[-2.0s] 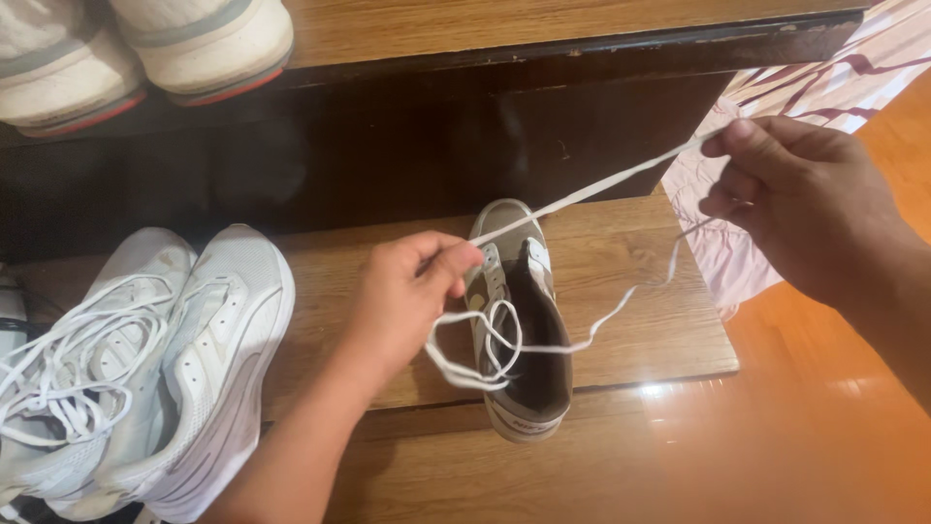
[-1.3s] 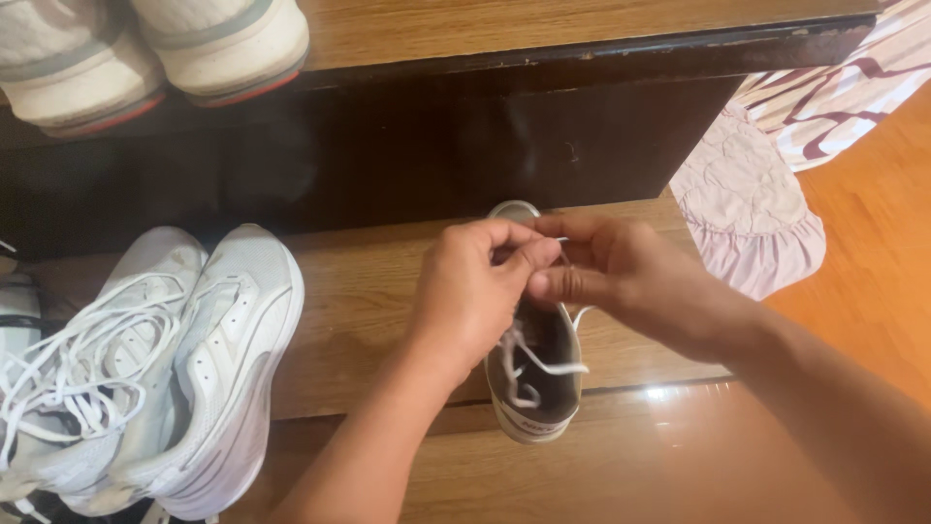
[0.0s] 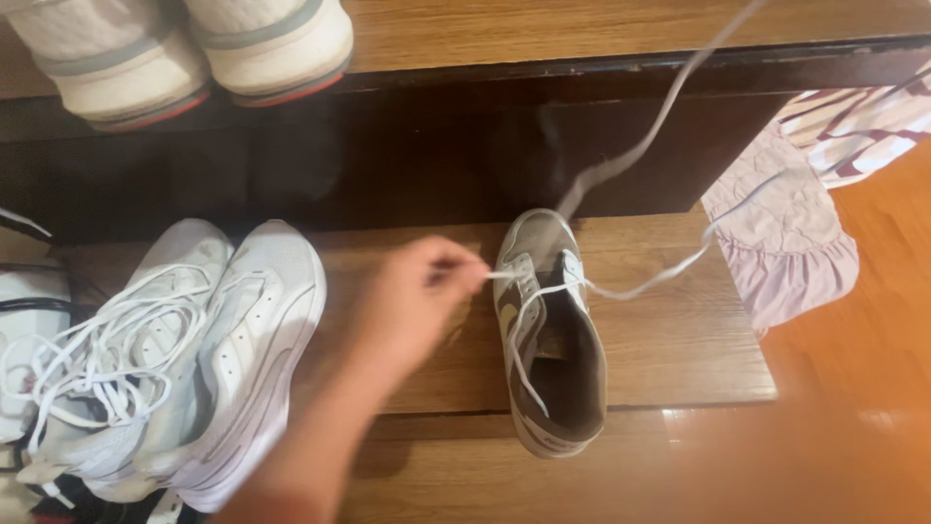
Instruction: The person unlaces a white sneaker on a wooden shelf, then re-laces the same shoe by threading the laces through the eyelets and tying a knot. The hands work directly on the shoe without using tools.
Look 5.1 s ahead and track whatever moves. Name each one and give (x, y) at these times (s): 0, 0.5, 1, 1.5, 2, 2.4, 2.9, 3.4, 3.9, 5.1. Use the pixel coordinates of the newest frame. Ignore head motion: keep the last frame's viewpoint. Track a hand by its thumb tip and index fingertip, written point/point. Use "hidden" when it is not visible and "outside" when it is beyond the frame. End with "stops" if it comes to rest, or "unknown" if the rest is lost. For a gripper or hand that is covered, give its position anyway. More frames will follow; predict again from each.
white and taupe sneaker: (550, 332) (550, 332) (550, 332) (550, 332) (556, 321) stops
white shoelace: (585, 269) (563, 270) (579, 243) (617, 277) (603, 293) (616, 297) (619, 308) (632, 313) (624, 312) (573, 263)
left hand: (477, 273)/(474, 275) (517, 342)/(504, 329) (555, 202)/(553, 206) (565, 245)/(582, 221) (572, 256)/(583, 259) (557, 257)/(566, 253) (569, 266)/(582, 269) (583, 270)/(596, 270) (564, 260)/(583, 260) (477, 266)/(483, 264)
right hand: (730, 140)/(731, 121) (545, 332)/(534, 309) (622, 235)/(613, 247) (648, 230)/(647, 190) (599, 281)/(588, 276) (619, 265)/(621, 273) (603, 259)/(599, 268) (608, 261)/(597, 262) (592, 252)/(596, 256) (593, 267)/(570, 233)

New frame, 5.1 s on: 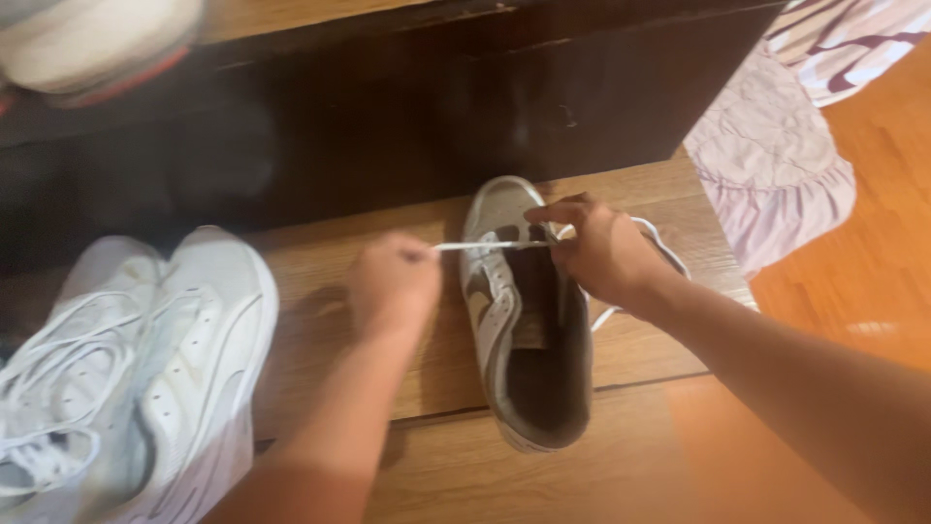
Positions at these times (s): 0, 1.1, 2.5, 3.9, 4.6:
white shoelace: (535, 245) (597, 245) (544, 248) (535, 242) (546, 244)
left hand: (430, 258)/(437, 256) (470, 262)/(477, 252) (387, 286)/(384, 278) (403, 323)/(401, 321) (454, 277)/(458, 289)
right hand: (557, 248)/(530, 211) (510, 235)/(512, 229) (547, 262)/(548, 210) (553, 276)/(570, 274) (554, 278)/(573, 271)

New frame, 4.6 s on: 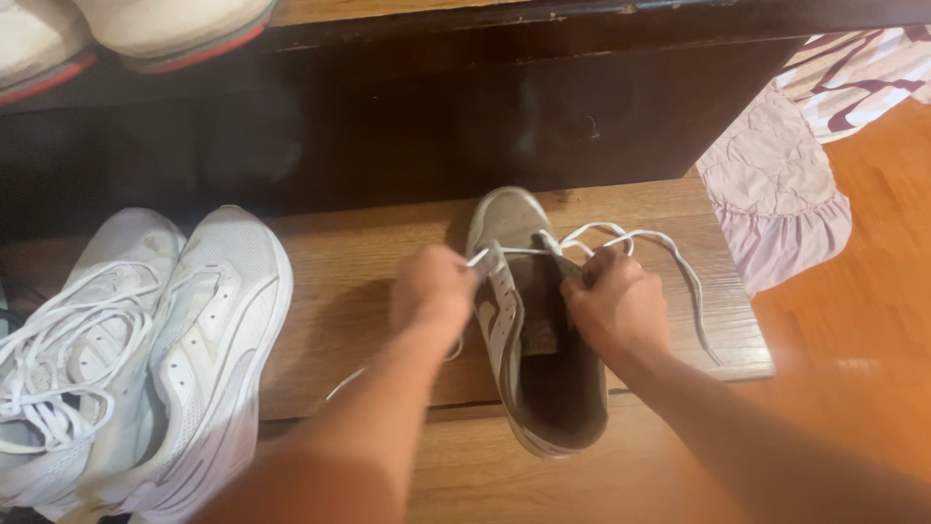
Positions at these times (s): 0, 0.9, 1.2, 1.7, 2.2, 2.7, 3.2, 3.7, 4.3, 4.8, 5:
white and taupe sneaker: (534, 320) (541, 312) (550, 307) (540, 320) (529, 317) stops
white shoelace: (561, 249) (578, 246) (589, 242) (510, 253) (508, 257) (545, 277) (545, 296) (552, 304) (532, 342) (537, 343) (542, 347)
left hand: (469, 275)/(472, 287) (487, 244)/(492, 213) (494, 245)/(504, 223) (363, 297)/(364, 316) (484, 269)/(497, 278) (505, 259)/(514, 305) (556, 295)/(563, 308) (557, 300)/(562, 309) (541, 292)/(549, 300) (516, 307)/(533, 327) (531, 346)/(540, 372)
right hand: (569, 282)/(586, 277) (581, 277)/(595, 277) (570, 282)/(591, 281) (590, 275)/(601, 279) (568, 264)/(568, 232) (528, 405)/(538, 389) (566, 247)/(558, 231) (574, 280)/(574, 293) (575, 445)/(577, 456) (568, 309)/(569, 272) (565, 299)/(561, 277)

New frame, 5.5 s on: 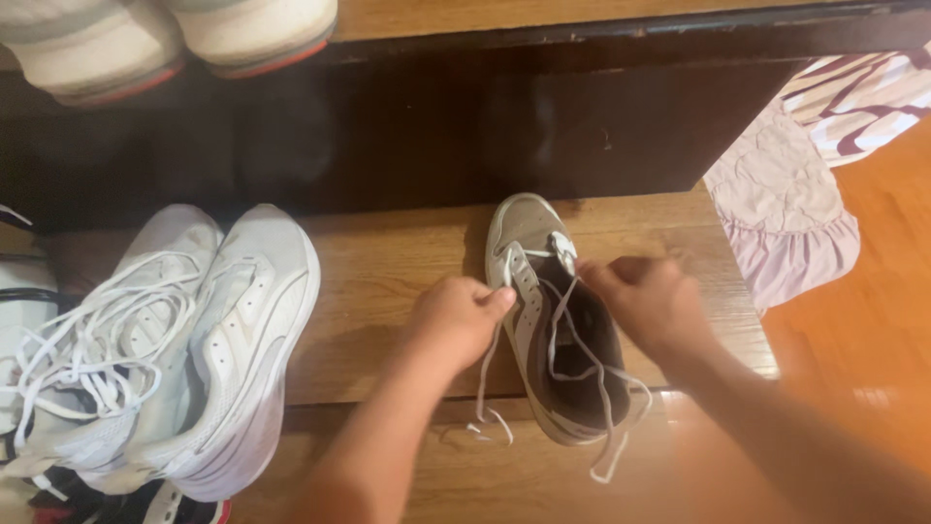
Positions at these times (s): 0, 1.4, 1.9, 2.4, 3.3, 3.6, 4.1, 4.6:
white shoelace: (557, 320) (555, 336) (569, 345) (562, 349) (504, 248) (528, 315) (569, 328) (569, 328)
left hand: (513, 289)/(499, 308) (540, 282)/(517, 297) (533, 327)/(530, 306) (533, 326)/(525, 304) (461, 276)/(464, 316) (478, 304)/(475, 316) (523, 297)/(524, 274) (537, 293)/(531, 252)
right hand: (582, 273)/(598, 281) (534, 266)/(529, 233) (542, 255)/(540, 255) (546, 239)/(547, 233) (528, 292)/(543, 287) (574, 256)/(571, 250) (563, 279)/(574, 230) (580, 263)/(571, 244)

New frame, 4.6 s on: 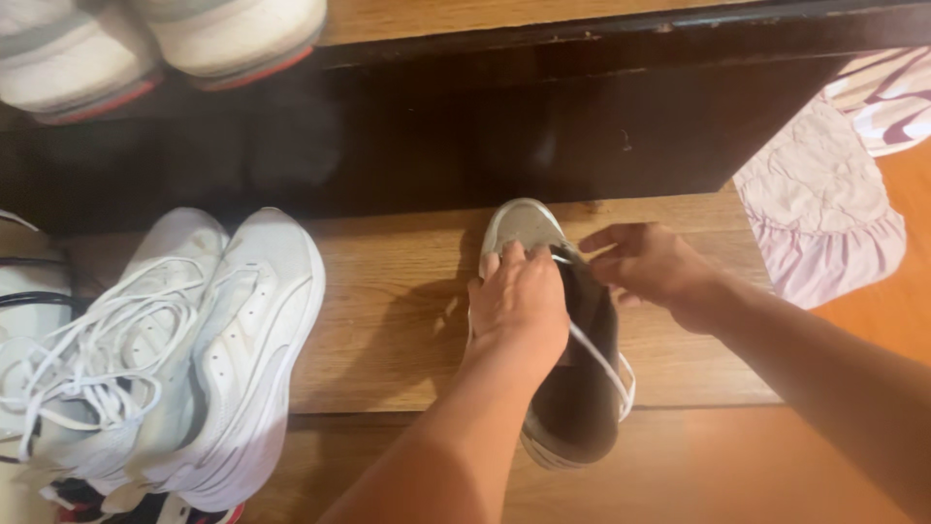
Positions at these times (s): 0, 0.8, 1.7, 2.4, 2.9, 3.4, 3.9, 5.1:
white shoelace: (585, 341) (629, 324) (602, 314) (569, 365) (565, 315) (552, 250) (567, 227) (531, 267)
left hand: (548, 303)/(542, 259) (539, 263)/(550, 253) (516, 241)/(527, 261) (540, 299)/(562, 308) (531, 217)/(539, 212) (556, 197)/(571, 199) (528, 103)/(546, 101) (537, 261)/(565, 269)
right hand: (594, 270)/(586, 248) (607, 218)/(600, 233) (560, 217)/(553, 222) (586, 325)/(558, 324) (560, 247)/(532, 227) (605, 166)/(558, 180) (518, 224)/(529, 246) (628, 144)/(617, 179)

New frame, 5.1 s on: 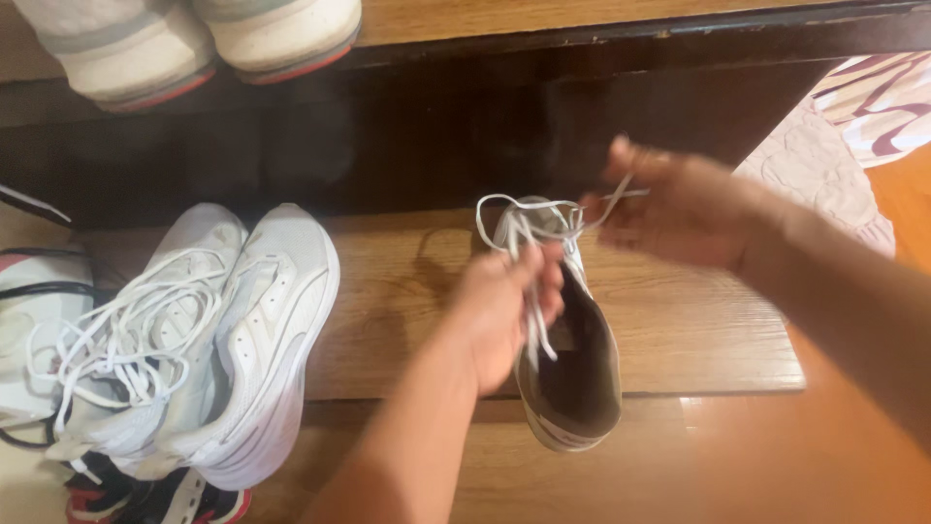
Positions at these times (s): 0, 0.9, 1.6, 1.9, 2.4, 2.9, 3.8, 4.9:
white and taupe sneaker: (559, 326) (559, 326) (559, 326) (559, 326) (559, 326) (551, 334) (536, 332) (536, 332)
white shoelace: (534, 255) (558, 296) (541, 316) (559, 327) (585, 338) (569, 361) (557, 355) (598, 337)
left hand: (539, 253)/(565, 262) (581, 356)/(597, 377) (499, 271)/(562, 300) (593, 259)/(612, 314) (615, 352)/(611, 393) (553, 339)/(549, 366) (595, 266)/(588, 292) (640, 371)/(666, 405)
right hand: (624, 145)/(614, 178) (568, 263)/(561, 306) (575, 387)/(569, 413) (582, 450)/(580, 452) (550, 244)/(555, 256) (545, 287)/(546, 294) (593, 279)/(576, 272) (572, 245)/(559, 255)

